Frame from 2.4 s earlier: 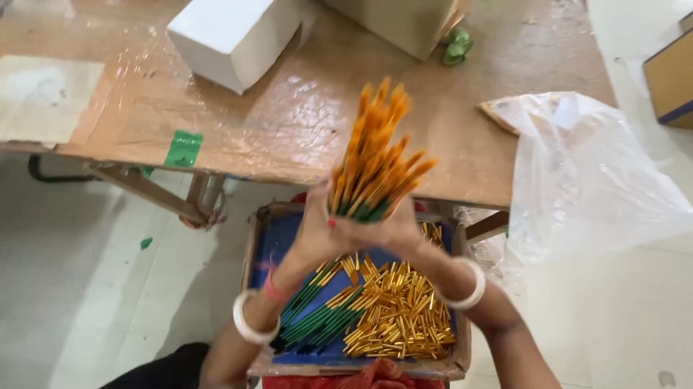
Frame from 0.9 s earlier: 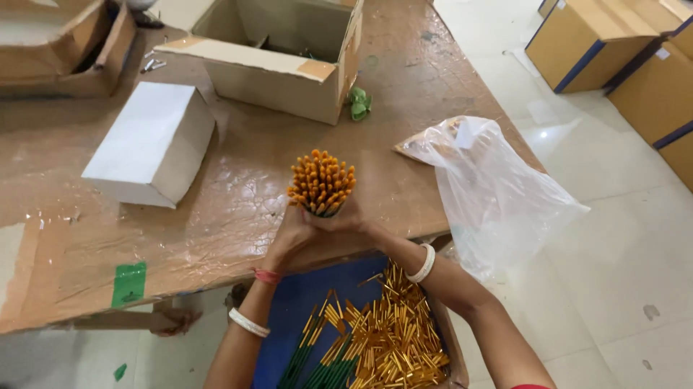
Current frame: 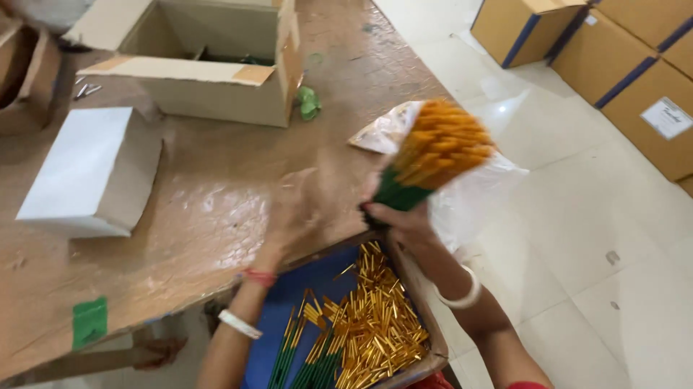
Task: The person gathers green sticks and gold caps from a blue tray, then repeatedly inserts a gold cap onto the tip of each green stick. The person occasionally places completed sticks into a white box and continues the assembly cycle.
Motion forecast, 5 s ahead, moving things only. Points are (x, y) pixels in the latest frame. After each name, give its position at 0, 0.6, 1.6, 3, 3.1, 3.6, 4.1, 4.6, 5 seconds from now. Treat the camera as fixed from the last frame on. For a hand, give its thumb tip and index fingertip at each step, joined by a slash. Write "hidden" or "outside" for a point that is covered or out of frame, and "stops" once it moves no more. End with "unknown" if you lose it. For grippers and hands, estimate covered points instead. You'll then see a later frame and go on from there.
large bundle of green and gold paintbrushes: (422, 168) (559, 161) (457, 129) (376, 145) (376, 144) (378, 143) (355, 144) (334, 167) (334, 167)
small bundle of green and gold paintbrushes: (306, 357) (306, 357) (306, 357) (306, 357) (306, 357) (306, 357) (306, 357) (329, 351) (322, 341)
clear plastic bag of brush tips: (455, 178) (430, 130) (422, 48) (396, 62) (388, 47) (359, 44) hidden hidden hidden
left hand: (319, 201)/(322, 168) (420, 120)/(421, 119) (392, 56)/(401, 39) (357, 130)/(348, 114) (357, 132)/(347, 115) (358, 133)/(346, 113) (319, 136)/(314, 124) (290, 354)/(281, 342) (320, 378)/(282, 343)
right hand: (368, 209)/(382, 165) (485, 181)/(514, 153) (445, 149)/(455, 141) (406, 133)/(399, 102) (387, 102)/(381, 62) (344, 70)/(347, 61) (364, 131)/(361, 125) (342, 345)/(331, 340) (323, 347)/(315, 343)

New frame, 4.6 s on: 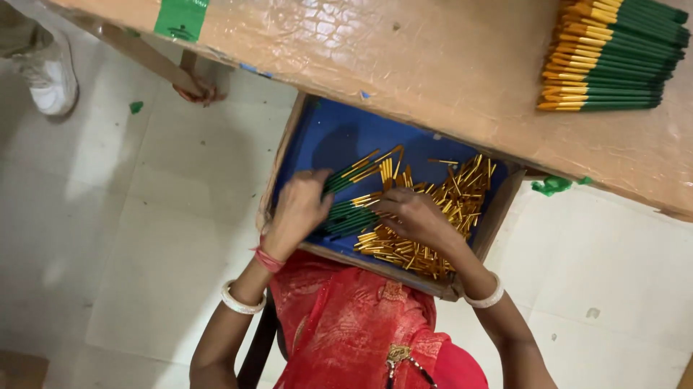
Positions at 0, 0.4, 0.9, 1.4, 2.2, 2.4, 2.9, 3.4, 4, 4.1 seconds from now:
small bundle of green and gold paintbrushes: (346, 200) (341, 185) (352, 179) (343, 165) (353, 152) (359, 159) (360, 166) (370, 167) (391, 152) (395, 156)
left hand: (331, 190)/(329, 173) (337, 225)/(326, 172) (331, 182)/(330, 165) (328, 187)/(329, 182) (346, 169)/(355, 137) (362, 157)/(362, 131) (368, 166)/(368, 145) (376, 169)/(371, 161) (386, 170)/(387, 144) (388, 173)/(387, 145)
right hand: (383, 220)/(376, 208) (358, 204)/(354, 195) (393, 194)/(391, 185) (405, 206)/(403, 196) (325, 165)/(331, 148) (324, 162)/(338, 156) (330, 176)/(331, 163) (335, 174)/(336, 169) (359, 164)/(363, 154) (358, 168)/(363, 159)

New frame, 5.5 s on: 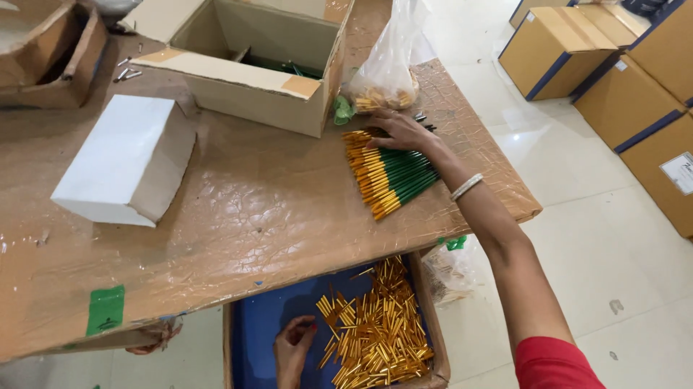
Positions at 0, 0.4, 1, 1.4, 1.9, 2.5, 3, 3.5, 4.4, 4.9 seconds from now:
bunch of plain green sticks: hidden hidden hidden hidden hidden hidden hidden (297, 85) (288, 51) (270, 33)
left hand: (314, 328)/(312, 319) (315, 326)/(313, 319) (309, 326)/(308, 318) (299, 313)/(296, 301) (247, 79)/(246, 69) (296, 106)/(269, 83) (303, 99)/(274, 92) (297, 107)/(277, 97) (289, 76)/(273, 70) (286, 34)/(282, 33)
right hand: (366, 150)/(362, 123) (366, 120)/(364, 114) (255, 86)/(268, 61) (255, 119)/(276, 102) (259, 126)/(274, 98) (260, 134)/(275, 104) (256, 138)/(277, 119) (260, 135)/(285, 117) (264, 134)/(279, 109) (267, 134)/(284, 115)

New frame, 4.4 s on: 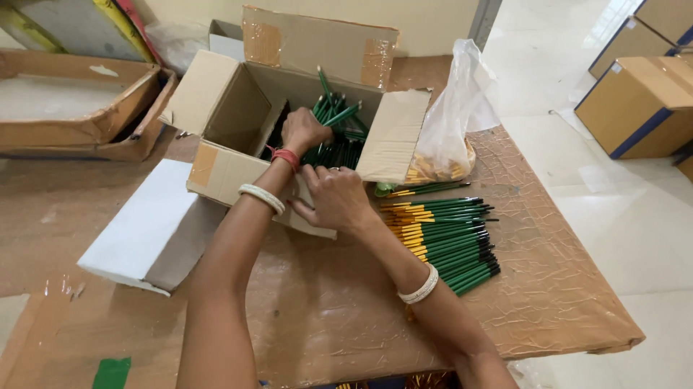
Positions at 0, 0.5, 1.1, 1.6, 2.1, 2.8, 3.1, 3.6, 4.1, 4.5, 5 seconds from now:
open brown cardboard box: (295, 130) (290, 140) (272, 147) outside outside hidden hidden hidden hidden hidden hidden
bunch of plain green sticks: (328, 113) (310, 98) (252, 176) outside outside outside outside outside outside stops
left hand: (328, 137)/(312, 131) (326, 99)/(322, 98) (285, 177)/(279, 162) outside outside outside outside outside outside stops
right hand: (293, 202)/(311, 177) (296, 203)/(316, 183) (301, 191)/(305, 173) outside outside outside outside outside outside outside outside

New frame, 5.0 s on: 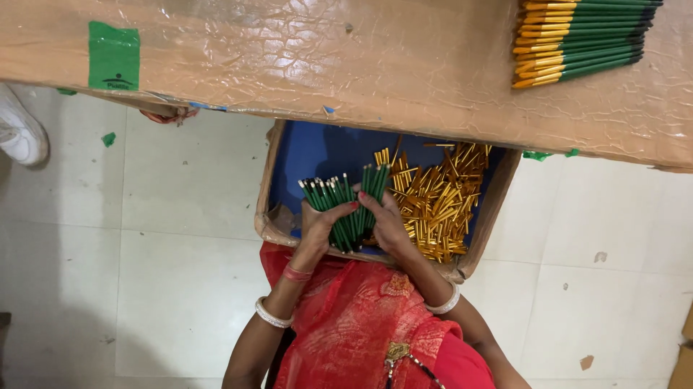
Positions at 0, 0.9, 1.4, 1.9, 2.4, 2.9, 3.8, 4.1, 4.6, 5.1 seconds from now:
bunch of plain green sticks: (346, 210) (338, 210) (356, 209) (353, 211) (353, 211) (351, 209) (338, 207) (334, 208) (342, 205) (325, 201)
left hand: (354, 206)/(351, 192) (350, 199)/(354, 187) (354, 207)/(356, 198) (357, 206)/(357, 195) (360, 206)/(359, 192) (358, 206)/(354, 191) (346, 197)/(344, 187) (349, 198)/(349, 185) (354, 200)/(352, 190) (338, 190)/(339, 176)
right hand: (363, 194)/(357, 191) (391, 192)/(387, 196) (360, 197)/(365, 193) (364, 200)/(364, 192) (365, 196)/(362, 192) (371, 189)/(368, 192) (369, 214)/(354, 206) (378, 184)/(378, 182) (358, 185)/(361, 181) (361, 172)/(369, 165)

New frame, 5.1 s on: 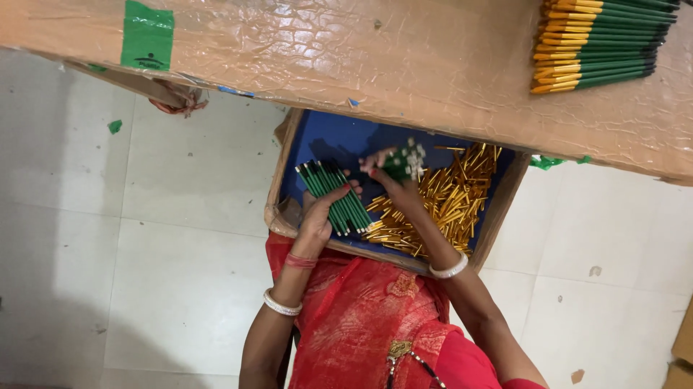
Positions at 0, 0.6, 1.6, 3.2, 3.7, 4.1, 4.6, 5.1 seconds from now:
bunch of plain green sticks: (334, 199) (333, 199) (342, 195) outside outside outside (279, 220) (306, 227)
left hand: (347, 188)/(348, 175) (340, 186)/(336, 175) (347, 190)/(341, 190) outside unknown
right hand: (370, 171)/(379, 165) (369, 216)/(342, 203) (363, 187)/(359, 192) unknown

